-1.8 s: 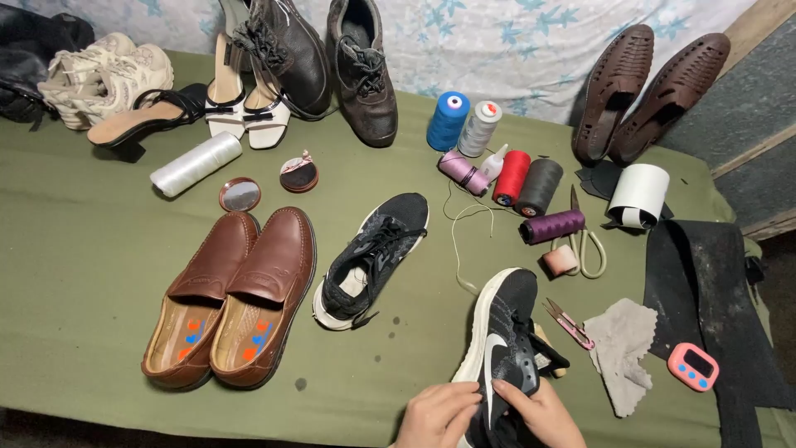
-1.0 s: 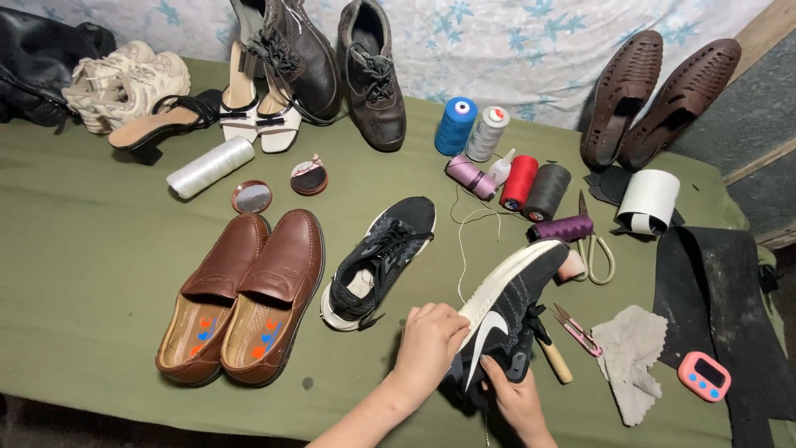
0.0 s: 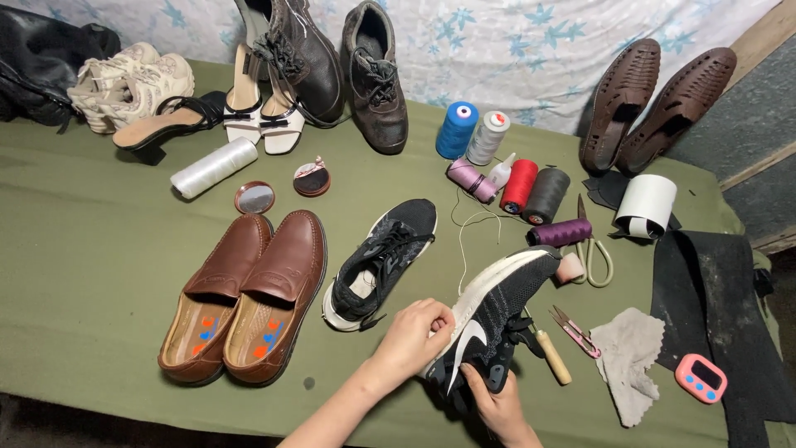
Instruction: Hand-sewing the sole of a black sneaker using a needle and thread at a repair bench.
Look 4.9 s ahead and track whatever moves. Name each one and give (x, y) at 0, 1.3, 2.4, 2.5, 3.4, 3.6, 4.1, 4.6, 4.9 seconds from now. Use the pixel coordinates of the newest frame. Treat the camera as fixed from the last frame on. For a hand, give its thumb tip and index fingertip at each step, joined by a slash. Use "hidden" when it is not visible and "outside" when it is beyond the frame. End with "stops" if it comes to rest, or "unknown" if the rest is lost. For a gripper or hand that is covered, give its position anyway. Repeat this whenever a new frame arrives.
black sneaker with white sole: (493, 321) (494, 326) (457, 332) (458, 334) (454, 331) (455, 331) (471, 328) (480, 328) (479, 328)
wooden-handled sewing awl: (550, 353) (550, 353) (561, 367) (523, 379) (470, 351) (469, 350) (501, 354) (506, 362) (507, 363)
white stitching thread: (445, 322) (420, 322) stops
left hand: (448, 326)/(449, 330) (399, 335)/(405, 333) (429, 348)/(420, 340) (434, 347)/(419, 341) (427, 339)/(419, 341) (430, 341)/(418, 341) (457, 383)/(448, 353) (469, 382)/(465, 352) (468, 377)/(459, 349)
right hand: (464, 368)/(474, 388) (483, 358)/(494, 384) (567, 382)/(558, 366) (529, 394)/(527, 366) (469, 353)/(473, 351) (469, 353)/(471, 347) (499, 362)/(495, 346) stops

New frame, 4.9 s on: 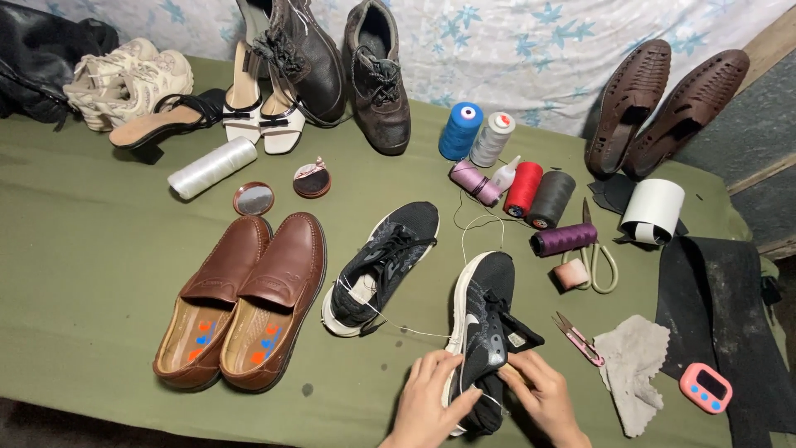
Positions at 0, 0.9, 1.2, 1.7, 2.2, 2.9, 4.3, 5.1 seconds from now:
black sneaker with white sole: (481, 336) (477, 343) (475, 344) (490, 345) (473, 305) (478, 318) (482, 321) (461, 298)
wooden-handled sewing awl: (510, 372) (510, 367) (507, 367) (521, 383) (511, 370) (498, 353) (506, 356) (506, 300)
white stitching thread: (422, 332) (438, 338) (421, 339) (419, 345) (431, 298) (443, 301) (446, 297) (422, 292)
left hand: (470, 386)/(461, 358) (436, 341)/(438, 348) (440, 354)/(438, 363) (455, 354)/(458, 357) (432, 297)/(430, 304) (435, 301)/(434, 304) (441, 291)/(439, 296) (448, 292)/(437, 294)
right hand: (504, 373)/(501, 360) (509, 373)/(508, 361) (505, 372)/(503, 356) (515, 384)/(518, 371) (471, 345)/(473, 324) (480, 351)/(488, 336) (497, 362)/(501, 347) (513, 296)/(506, 296)

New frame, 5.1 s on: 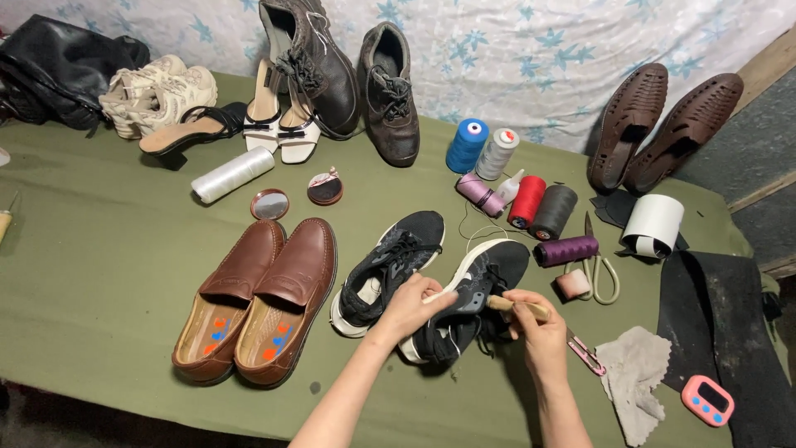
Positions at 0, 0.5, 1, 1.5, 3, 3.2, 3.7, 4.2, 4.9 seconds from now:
black sneaker with white sole: (466, 302) (466, 317) (472, 322) (476, 326) stops
wooden-handled sewing awl: (510, 305) (499, 316) (513, 316) (514, 309) (543, 318) stops
white stitching thread: (429, 296) (419, 302) (419, 301) (420, 302) (420, 302) (420, 302) (419, 305) stops
left hand: (454, 296)/(443, 299) (431, 331)/(423, 337) (435, 331)/(435, 336) (444, 335)/(459, 314) (451, 334)/(454, 332) (452, 334)/(454, 333) (451, 335)/(453, 334) (452, 334)/(457, 327) (453, 334)/(457, 326)
right hand: (517, 300)/(510, 301) (521, 303)/(513, 311) (548, 304)/(536, 314) (526, 297)/(531, 304) (473, 322)/(480, 325) (476, 319)/(486, 328) (473, 326)/(479, 330) (485, 332)/(484, 323) (473, 325)/(483, 328)

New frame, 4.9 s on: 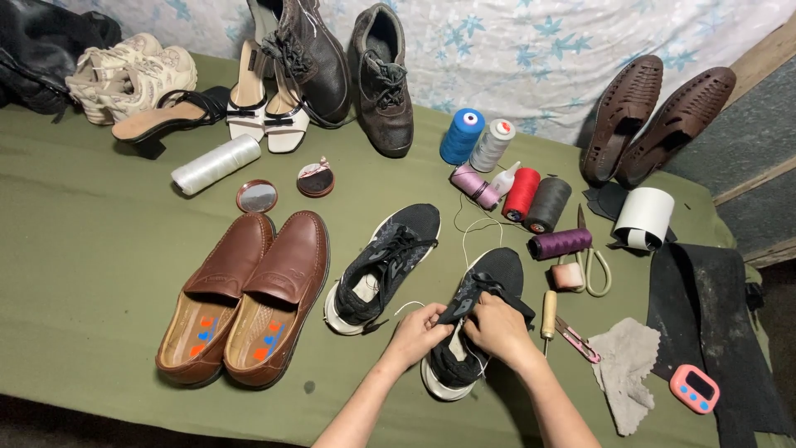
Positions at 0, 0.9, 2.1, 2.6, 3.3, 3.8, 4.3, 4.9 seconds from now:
white stitching thread: (410, 304) (409, 305) (493, 308) (488, 308) (487, 324) (449, 330) (441, 333) (427, 328)
left hand: (449, 329)/(453, 321) (452, 331)/(453, 323) (448, 330)/(451, 326) (454, 326)/(447, 329) (420, 300)/(422, 307) (444, 313)/(433, 325) (432, 333)/(424, 343) (425, 351)/(409, 317)
right hand: (467, 319)/(477, 321) (462, 316)/(470, 319) (528, 301)/(524, 299) (499, 319)/(502, 317) (518, 329)/(506, 327) (520, 314)/(518, 337) (516, 314)/(509, 332) (475, 421)/(461, 411)

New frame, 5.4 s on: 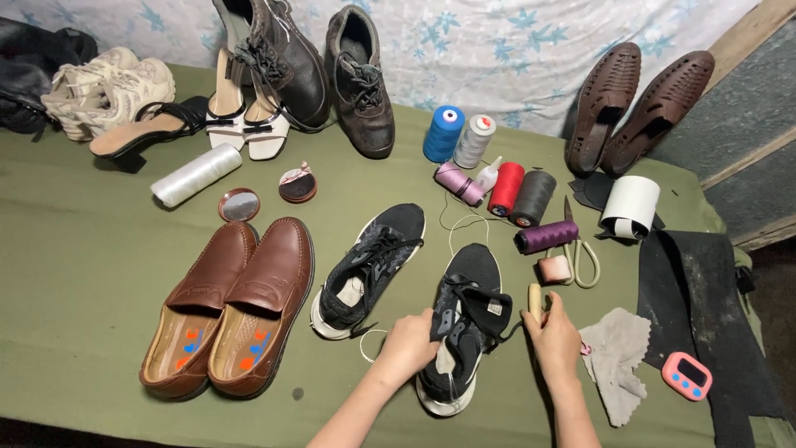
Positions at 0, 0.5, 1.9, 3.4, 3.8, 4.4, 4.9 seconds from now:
wooden-handled sewing awl: (535, 306) (535, 348) (482, 348) (477, 354) (486, 351) (477, 346) (489, 364)
left hand: (432, 343)/(426, 329) (433, 338)/(417, 335) (417, 336)/(411, 330) (431, 326)/(417, 331) (417, 335)/(407, 336) (420, 336)/(406, 337) (431, 366)/(436, 345)
right hand: (525, 314)/(549, 297) (526, 349)/(544, 342) (470, 344)/(484, 340) (467, 354)/(480, 348) (476, 348)/(489, 344) (466, 346)/(479, 341) (479, 373)/(488, 365)

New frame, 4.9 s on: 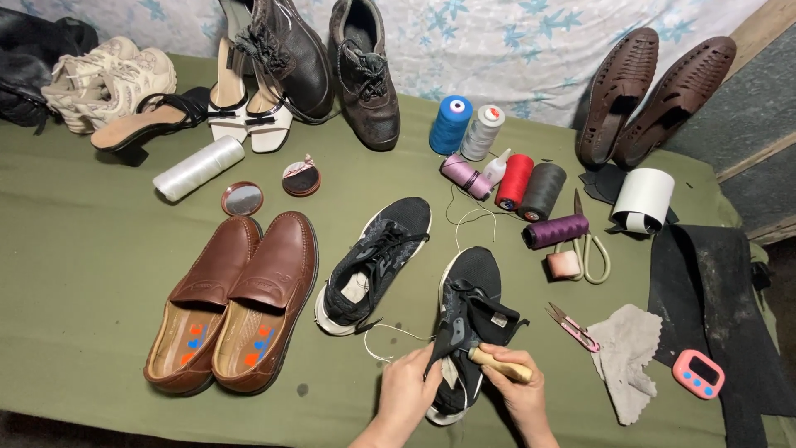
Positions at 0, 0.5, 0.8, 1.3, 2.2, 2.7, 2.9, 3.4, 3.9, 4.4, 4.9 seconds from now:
black sneaker with white sole: (465, 331) (466, 335) (474, 341) (483, 343) (485, 345) (489, 347) (481, 343) (480, 331) (478, 325) (467, 314) (467, 320)
wooden-handled sewing awl: (498, 363) (498, 365) (521, 370) (536, 374) (540, 378) (533, 385) (517, 374) (491, 372) (501, 360) (497, 365) (545, 356)
white stitching thread: (388, 329) (384, 329) (378, 337) (393, 349) (397, 349) (400, 352) (399, 351) (445, 306) (440, 301) (457, 357) (469, 350)
left hand: (436, 362)/(442, 341) (417, 358)/(423, 345) (441, 356)/(437, 349) (446, 357)/(443, 364) (453, 359)/(448, 365) (457, 352)/(453, 359) (448, 346)/(445, 355) (442, 306)/(436, 309) (439, 297)/(432, 301) (433, 292)/(427, 297) (436, 315)/(438, 314)
right hand: (485, 370)/(495, 362) (487, 370)/(498, 362) (507, 374)/(519, 365) (517, 377)/(529, 362) (520, 381)/(532, 367) (520, 386)/(521, 369) (504, 372)/(527, 383) (477, 367)/(483, 348) (483, 356)/(486, 355) (485, 364)/(491, 351) (534, 358)/(546, 343)

